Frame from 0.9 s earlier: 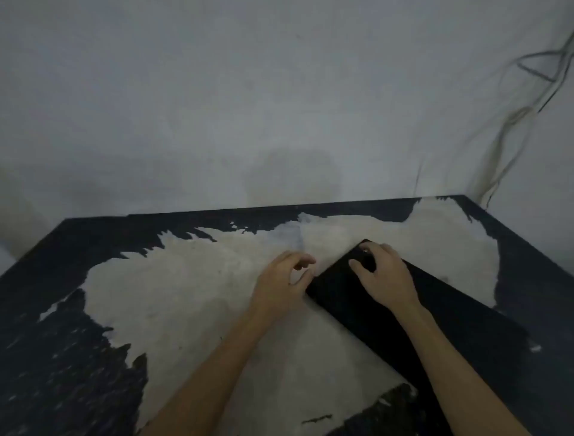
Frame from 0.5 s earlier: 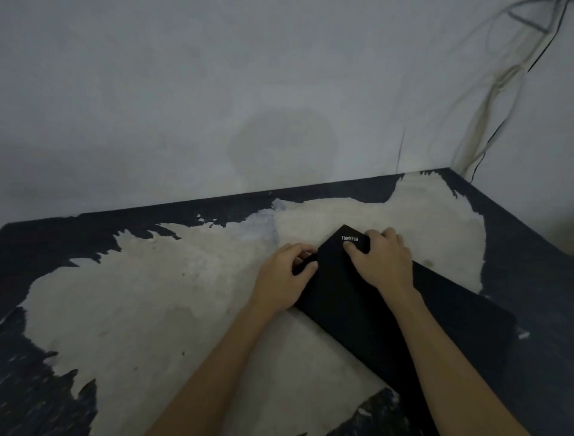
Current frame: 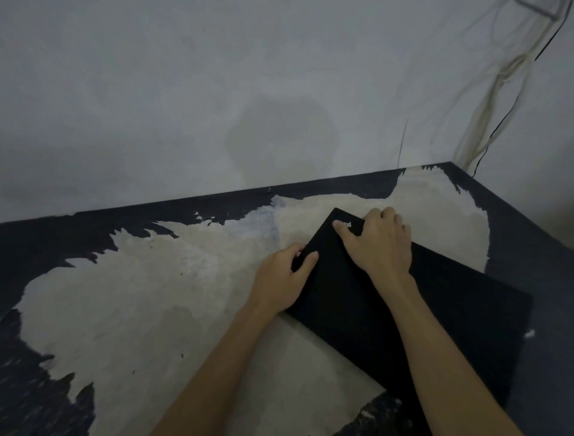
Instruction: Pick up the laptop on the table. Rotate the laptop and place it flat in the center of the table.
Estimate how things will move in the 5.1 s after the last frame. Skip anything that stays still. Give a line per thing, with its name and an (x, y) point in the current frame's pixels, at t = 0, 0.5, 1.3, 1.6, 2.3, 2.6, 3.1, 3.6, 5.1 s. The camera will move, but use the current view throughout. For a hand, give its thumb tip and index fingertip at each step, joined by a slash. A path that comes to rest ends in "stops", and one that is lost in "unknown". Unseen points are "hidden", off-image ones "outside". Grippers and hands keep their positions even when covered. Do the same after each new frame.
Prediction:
black ThinkPad laptop: (404, 315) (372, 313) (253, 257) (220, 245) (221, 185) (214, 173) (177, 214) (208, 240) (225, 245)
left hand: (315, 249)/(314, 247) (296, 226)/(297, 228) (192, 189)/(202, 191) (153, 185)/(166, 190) (140, 202)/(146, 196) (170, 193)/(169, 191) (114, 222)/(128, 227) (146, 236)/(136, 236) (146, 204)/(139, 197)
right hand: (340, 219)/(369, 228) (325, 191)/(352, 227) (282, 135)/(291, 167) (239, 174)/(242, 190) (268, 166)/(274, 167) (256, 172)/(273, 172) (280, 192)/(264, 199) (270, 219)/(268, 216) (262, 185)/(271, 173)

